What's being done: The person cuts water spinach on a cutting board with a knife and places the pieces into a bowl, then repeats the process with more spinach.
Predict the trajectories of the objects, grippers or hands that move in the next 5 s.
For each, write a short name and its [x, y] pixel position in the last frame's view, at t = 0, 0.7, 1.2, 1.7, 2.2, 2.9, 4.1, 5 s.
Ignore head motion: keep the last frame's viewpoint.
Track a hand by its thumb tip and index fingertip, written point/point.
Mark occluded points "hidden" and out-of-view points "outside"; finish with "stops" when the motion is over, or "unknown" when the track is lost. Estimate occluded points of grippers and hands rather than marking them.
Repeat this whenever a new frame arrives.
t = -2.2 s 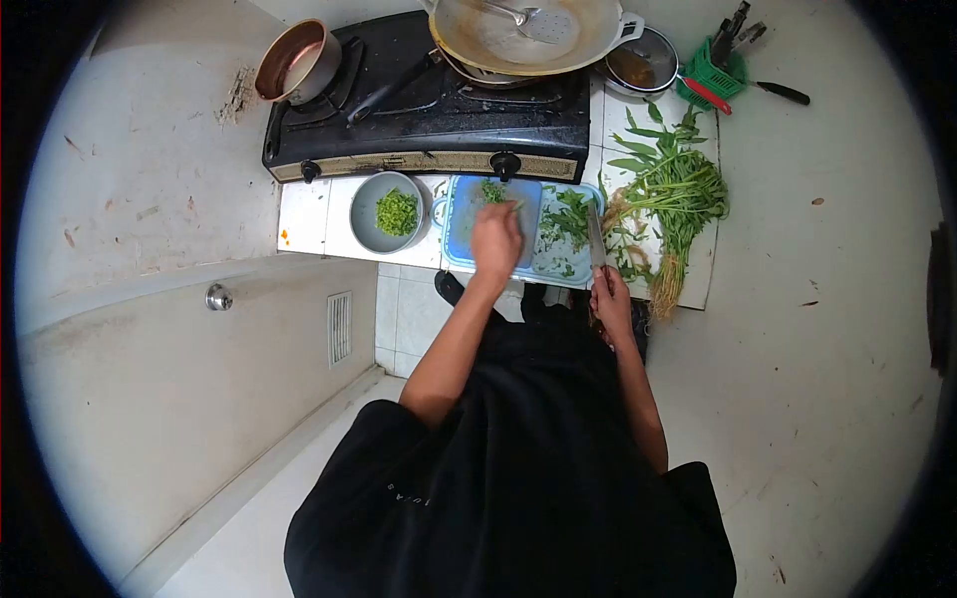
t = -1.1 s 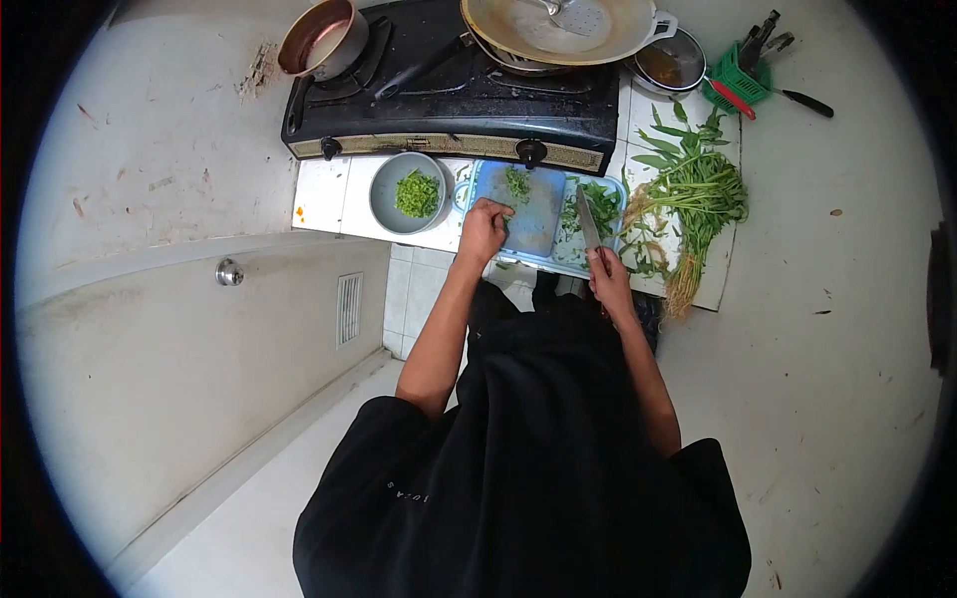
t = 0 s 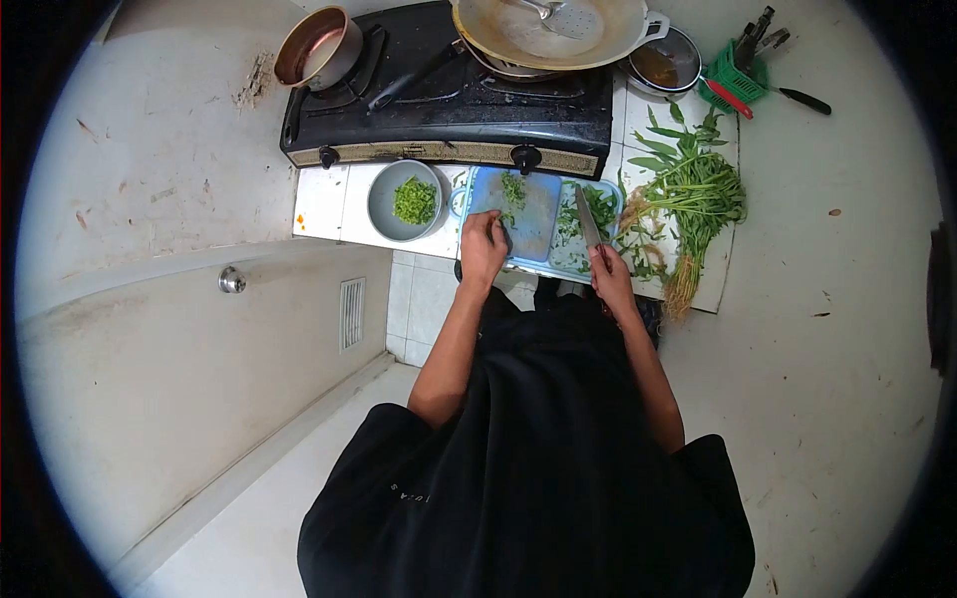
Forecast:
kitchen knife with dark handle: [592, 235] [593, 236] [589, 236] [588, 236] [587, 236] [567, 230] [522, 236] [519, 232]
right hand: [591, 245]/[590, 254] [593, 247]/[591, 257] [588, 246]/[587, 255] [587, 248]/[586, 258] [586, 248]/[584, 258] [568, 244]/[569, 251] [524, 246]/[531, 244] [523, 240]/[531, 239]

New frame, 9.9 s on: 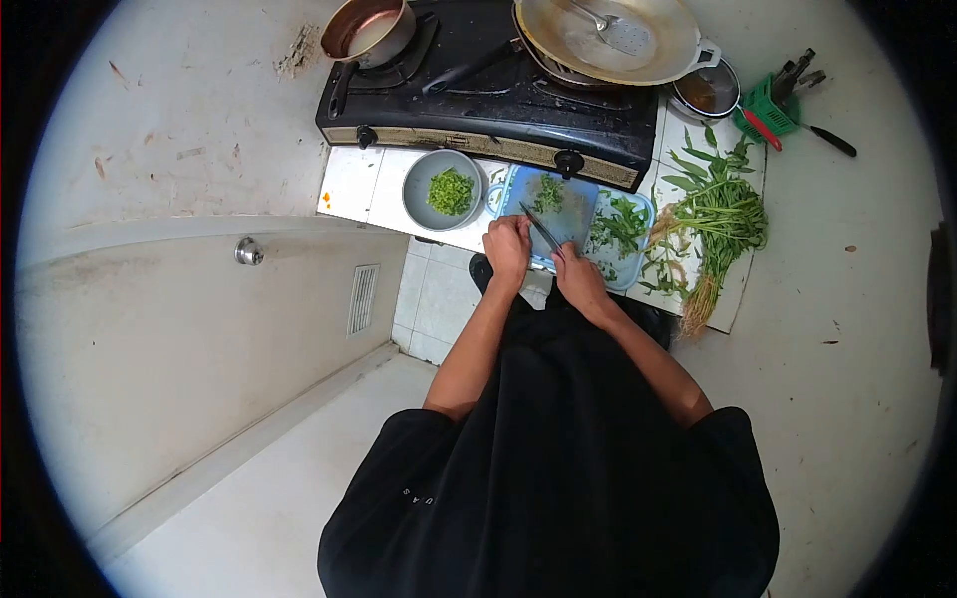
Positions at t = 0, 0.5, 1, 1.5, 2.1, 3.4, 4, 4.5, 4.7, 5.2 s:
kitchen knife with dark handle: [552, 242] [554, 242] [553, 235] [557, 246] [555, 250] [599, 305] [606, 315] [592, 300] stops
water spinach sprig: hidden hidden hidden hidden hidden [609, 214] [585, 225] [550, 232] stops
left hand: [526, 218]/[522, 217] [525, 220]/[521, 219] [523, 221]/[522, 220] [524, 220]/[521, 220] [515, 206]/[514, 205] [616, 218]/[618, 211] [580, 225]/[587, 225] [541, 227]/[537, 225] [540, 220]/[536, 218] [560, 233]/[561, 227]
right hand: [554, 253]/[564, 250] [555, 250]/[564, 249] [554, 246]/[562, 243] [558, 257]/[568, 254] [560, 264]/[568, 259] [585, 314]/[584, 319] [591, 324]/[588, 329] [579, 310]/[578, 315] stops

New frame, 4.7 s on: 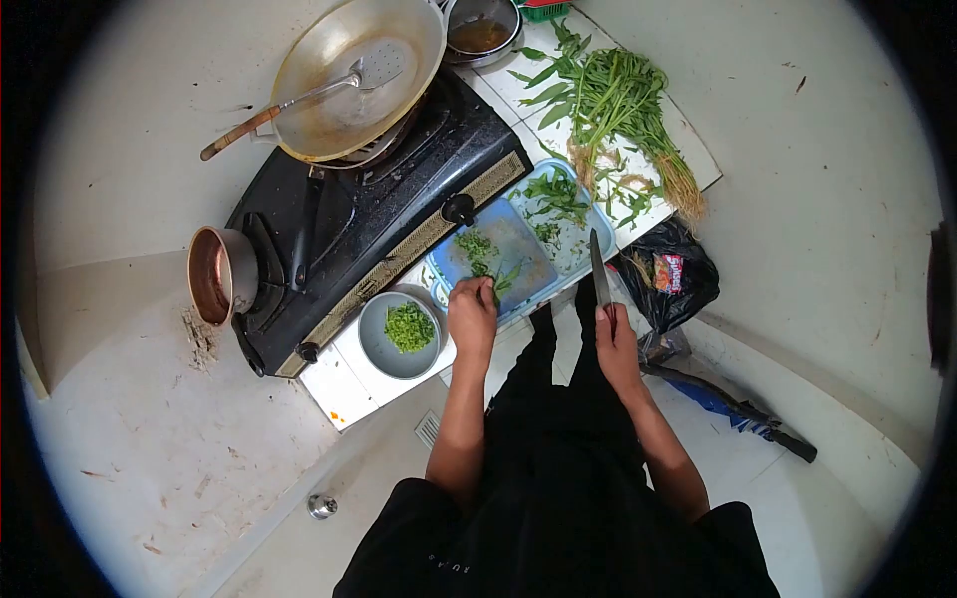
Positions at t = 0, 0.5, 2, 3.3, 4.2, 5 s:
kitchen knife with dark handle: [603, 289] [596, 291] [589, 303] [538, 325] [542, 320] [554, 312]
left hand: [488, 278]/[484, 278] [514, 269]/[509, 263] [487, 269]/[484, 266] [499, 279]/[494, 277] [502, 272]/[497, 273] [509, 279]/[514, 270]
right hand: [600, 309]/[602, 313] [594, 313]/[597, 314] [588, 322]/[594, 322] [544, 344]/[552, 338] [546, 341]/[554, 338] [557, 332]/[565, 334]

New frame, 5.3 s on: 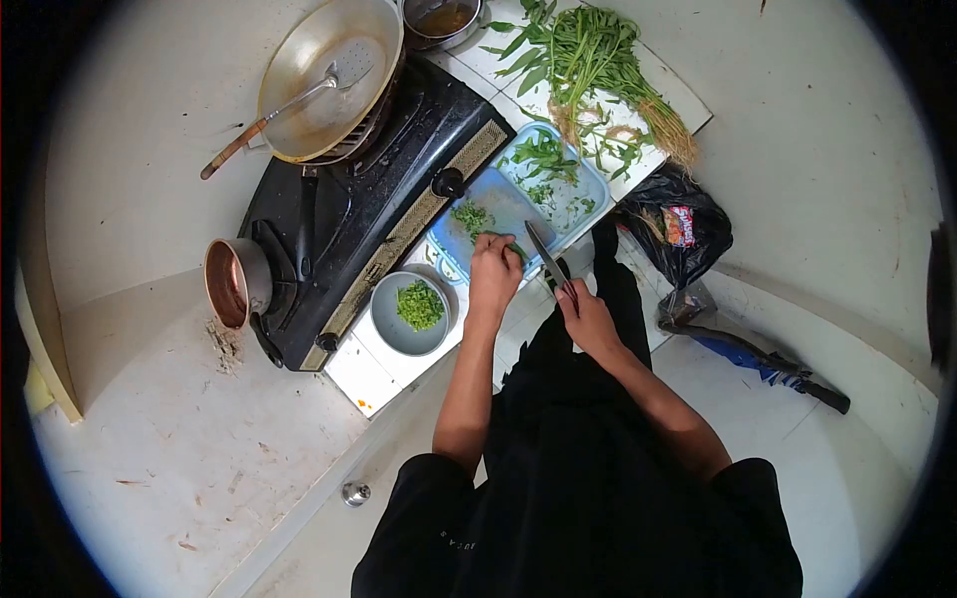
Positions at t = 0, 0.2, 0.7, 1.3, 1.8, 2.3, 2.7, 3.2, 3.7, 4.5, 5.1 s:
kitchen knife with dark handle: [553, 269] [550, 270] [554, 269] [559, 266] [558, 266] [557, 266] [554, 268] [546, 272] [537, 274] [532, 273] [527, 266]
water spinach sprig: [514, 248] [515, 251] [515, 244] [504, 226] [506, 231] [499, 243] [499, 246] [500, 248] [496, 248] stops
left hand: [506, 246]/[513, 234] [510, 242]/[511, 232] [518, 242]/[511, 234] [501, 223]/[503, 214] [502, 229]/[506, 221] [496, 248]/[497, 238] [500, 251]/[500, 242] [501, 251]/[497, 240] [500, 251]/[498, 243] stops
right hand: [559, 290]/[568, 290] [555, 290]/[564, 289] [560, 288]/[568, 289] [563, 287]/[572, 285] [563, 287]/[572, 286] [563, 287]/[572, 282] [559, 287]/[568, 284] [551, 291]/[562, 289] [545, 292]/[557, 287] [541, 289]/[553, 288] [536, 283]/[547, 280]

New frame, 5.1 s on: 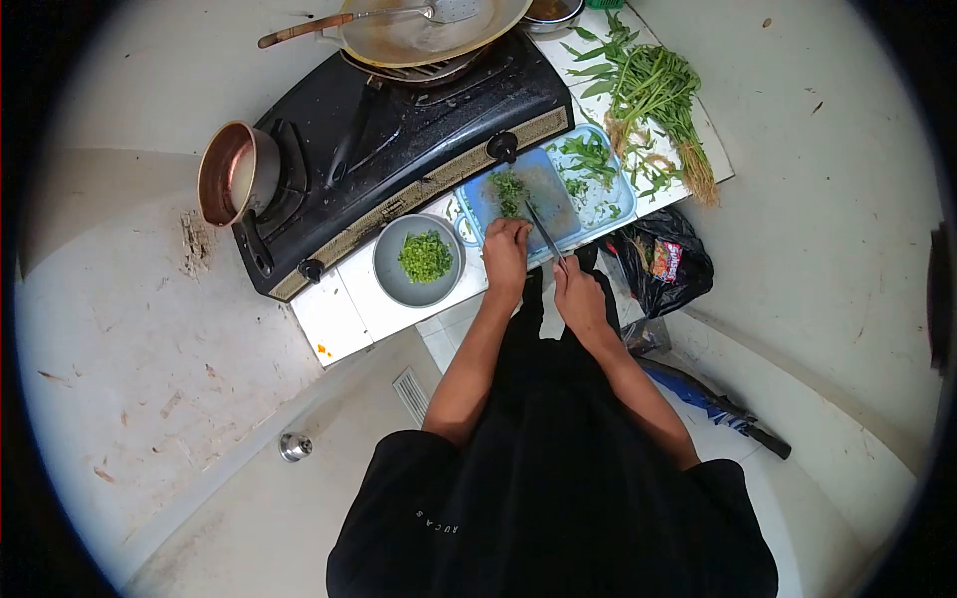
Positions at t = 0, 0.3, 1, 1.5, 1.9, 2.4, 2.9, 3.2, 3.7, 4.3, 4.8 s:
water spinach sprig: [523, 221] [525, 222] [523, 222] [521, 220] [521, 223] [519, 223] [519, 222] [520, 223] [518, 223] [514, 238] [513, 239]

